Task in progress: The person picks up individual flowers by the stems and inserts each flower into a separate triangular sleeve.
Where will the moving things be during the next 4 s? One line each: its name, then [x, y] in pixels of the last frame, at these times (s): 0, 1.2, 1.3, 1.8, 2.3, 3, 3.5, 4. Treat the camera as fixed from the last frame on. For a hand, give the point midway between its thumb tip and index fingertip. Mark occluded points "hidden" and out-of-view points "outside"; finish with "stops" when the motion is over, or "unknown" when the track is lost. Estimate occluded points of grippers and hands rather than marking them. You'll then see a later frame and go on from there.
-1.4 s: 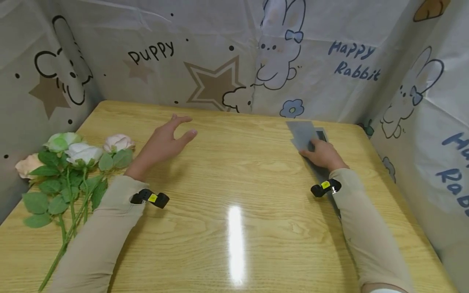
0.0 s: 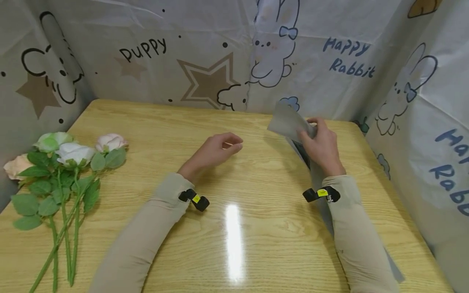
translucent gray triangular sleeve: [314, 169] [271, 165] [269, 163] [261, 165] [250, 133] [236, 137] [247, 170] [247, 175]
left hand: [237, 144] [243, 122] [242, 121] [243, 120] [223, 96] [198, 88] [235, 114] [243, 124]
right hand: [297, 126] [260, 139] [259, 139] [253, 147] [248, 158] [252, 182] [254, 163] [269, 129]

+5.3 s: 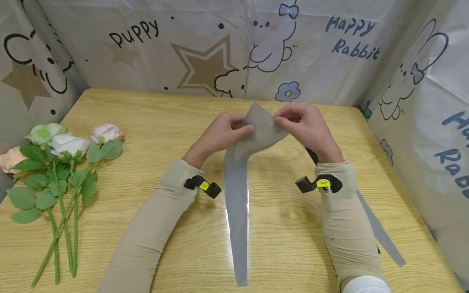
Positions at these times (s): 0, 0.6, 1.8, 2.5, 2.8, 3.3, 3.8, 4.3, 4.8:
translucent gray triangular sleeve: [237, 173] [235, 170] [235, 176] [234, 176] [234, 176] [234, 174] [234, 173] [234, 171] [249, 160]
left hand: [248, 130] [238, 112] [249, 131] [249, 134] [251, 134] [249, 136] [255, 122] [261, 125] [256, 127]
right hand: [268, 120] [262, 124] [253, 132] [256, 130] [254, 133] [264, 127] [263, 126] [261, 125] [260, 120]

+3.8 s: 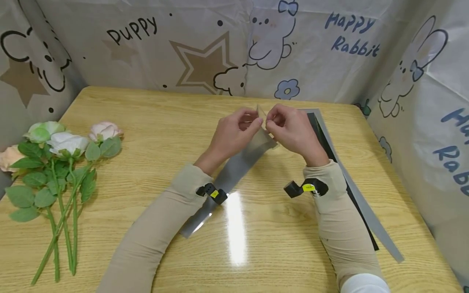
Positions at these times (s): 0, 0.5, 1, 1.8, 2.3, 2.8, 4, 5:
translucent gray triangular sleeve: [234, 171] [234, 169] [248, 158] [238, 155] [236, 154] [241, 133] [232, 156] [234, 152]
left hand: [255, 120] [261, 123] [256, 125] [249, 118] [247, 118] [235, 107] [244, 130] [241, 122]
right hand: [262, 124] [260, 123] [259, 118] [253, 132] [253, 132] [254, 123] [251, 139] [256, 126]

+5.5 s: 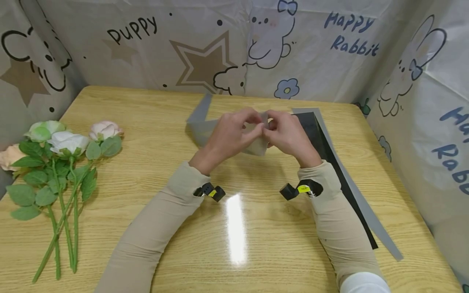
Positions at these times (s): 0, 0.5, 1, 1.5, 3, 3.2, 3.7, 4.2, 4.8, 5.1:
translucent gray triangular sleeve: [210, 132] [216, 127] [212, 138] [212, 134] [217, 132] [218, 131] [219, 131] [216, 129] [218, 120] [218, 119]
left hand: [256, 126] [262, 130] [266, 132] [269, 138] [264, 135] [264, 135] [266, 139] [263, 132] [260, 130] [260, 131]
right hand: [254, 128] [263, 120] [255, 125] [258, 129] [256, 135] [257, 132] [258, 137] [262, 140] [264, 132] [264, 131]

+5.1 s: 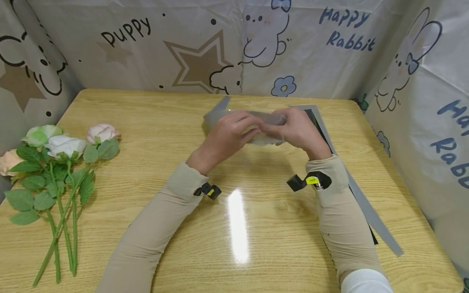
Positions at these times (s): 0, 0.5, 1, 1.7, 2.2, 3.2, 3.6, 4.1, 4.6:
translucent gray triangular sleeve: [214, 119] [215, 118] [218, 115] [244, 99] [244, 99] [241, 89] [247, 92] [240, 114] [232, 116]
left hand: [256, 130] [256, 128] [255, 125] [254, 115] [248, 112] [251, 114] [253, 113] [234, 103] [226, 106]
right hand: [260, 130] [262, 130] [263, 127] [252, 117] [250, 115] [248, 125] [259, 119] [261, 114] [255, 120]

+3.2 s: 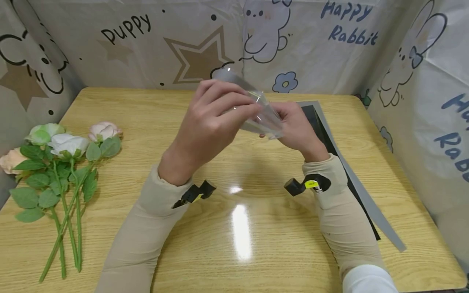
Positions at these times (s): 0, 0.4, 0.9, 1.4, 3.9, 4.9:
translucent gray triangular sleeve: [242, 85] [248, 89] [241, 111] [233, 113] hidden [214, 127]
pale pink rose with green stem: [80, 182] [80, 182] [80, 182] [80, 182] [80, 182] [71, 193]
left hand: [252, 110] [254, 109] [235, 100] [226, 103] unknown
right hand: [249, 121] [260, 115] [262, 110] [256, 117] [88, 154] [80, 173]

